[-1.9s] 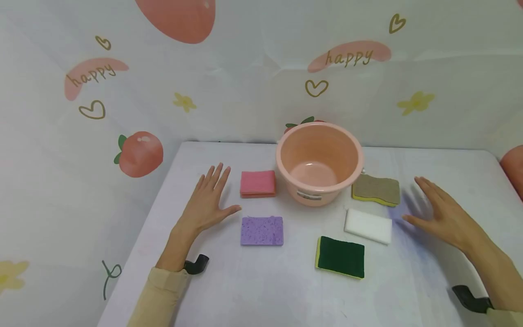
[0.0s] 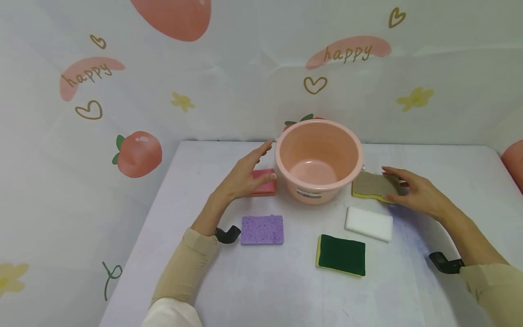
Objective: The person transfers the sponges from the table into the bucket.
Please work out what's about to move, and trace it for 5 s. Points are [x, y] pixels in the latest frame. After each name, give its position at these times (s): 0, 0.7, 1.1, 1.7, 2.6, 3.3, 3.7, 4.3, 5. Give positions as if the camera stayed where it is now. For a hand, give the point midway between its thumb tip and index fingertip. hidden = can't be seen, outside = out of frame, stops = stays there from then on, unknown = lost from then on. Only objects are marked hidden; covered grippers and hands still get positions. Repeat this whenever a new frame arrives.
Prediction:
tan and yellow sponge: [376, 187] [376, 187] [376, 186] [381, 183] [398, 177] [405, 174] [410, 165] [397, 156] [371, 149]
left hand: [271, 159] [281, 153] stops
right hand: [382, 184] [381, 187] [381, 187] [385, 185] [404, 177] [412, 174] [418, 167] [403, 157] [377, 151]

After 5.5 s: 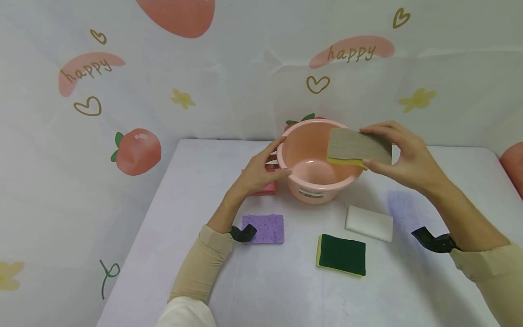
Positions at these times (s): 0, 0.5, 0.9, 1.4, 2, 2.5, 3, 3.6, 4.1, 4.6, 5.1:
tan and yellow sponge: [360, 148] [345, 146] [334, 145] [329, 147] [319, 153] [314, 154] [311, 157] [318, 170] stops
right hand: [363, 148] [348, 149] [337, 146] [329, 147] [320, 154] [314, 155] [311, 156] [309, 154] [309, 151] [317, 147] [332, 149]

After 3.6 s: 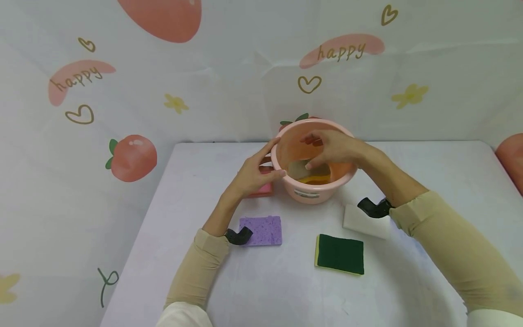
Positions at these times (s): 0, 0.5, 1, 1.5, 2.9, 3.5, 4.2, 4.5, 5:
right hand: [302, 154] [302, 152] [309, 147] [323, 150] [375, 179] [390, 191] [381, 210] [378, 214] [374, 220]

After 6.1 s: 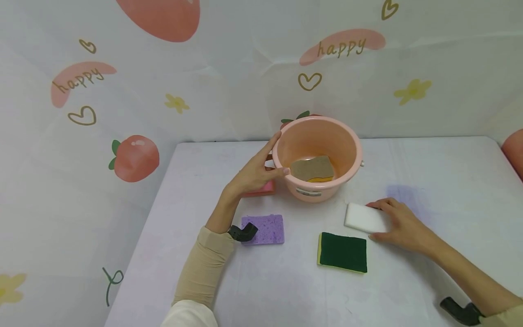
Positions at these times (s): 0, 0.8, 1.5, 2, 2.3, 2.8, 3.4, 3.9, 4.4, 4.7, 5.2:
white sponge: [368, 219] [375, 209] [380, 200] [387, 195] [389, 190] [381, 173] [369, 157] [358, 151] [341, 146] [332, 142] [318, 143]
right hand: [368, 224] [376, 212] [382, 202] [386, 197] [389, 192] [381, 175] [370, 160] [359, 153] [343, 147] [336, 141] [321, 142]

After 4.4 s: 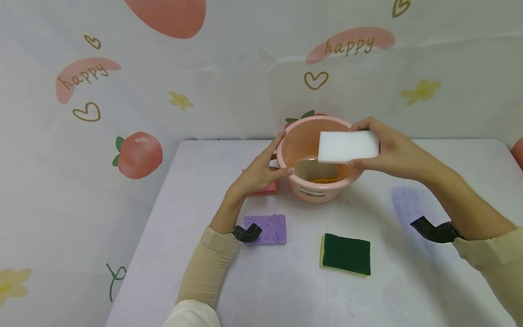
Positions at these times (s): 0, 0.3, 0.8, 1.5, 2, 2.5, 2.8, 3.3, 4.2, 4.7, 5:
white sponge: [348, 147] [339, 143] [325, 143] [314, 146] [311, 149] [310, 150] [311, 170] stops
right hand: [350, 148] [342, 142] [327, 142] [316, 145] [313, 148] [312, 150] [310, 148] [313, 144] [339, 159] [351, 176] [355, 187]

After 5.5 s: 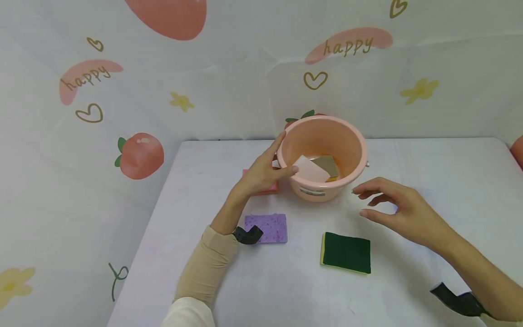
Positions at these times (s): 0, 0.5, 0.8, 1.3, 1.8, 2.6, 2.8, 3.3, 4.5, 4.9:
green and yellow sponge: [346, 253] [346, 253] [346, 253] [346, 253] [346, 253] [346, 251] [344, 248] [343, 245] [355, 201] [353, 189]
right hand: [358, 205] [356, 223] [355, 232] [354, 242] [351, 256] [350, 255] [351, 251] [350, 246] [365, 203] [364, 190]

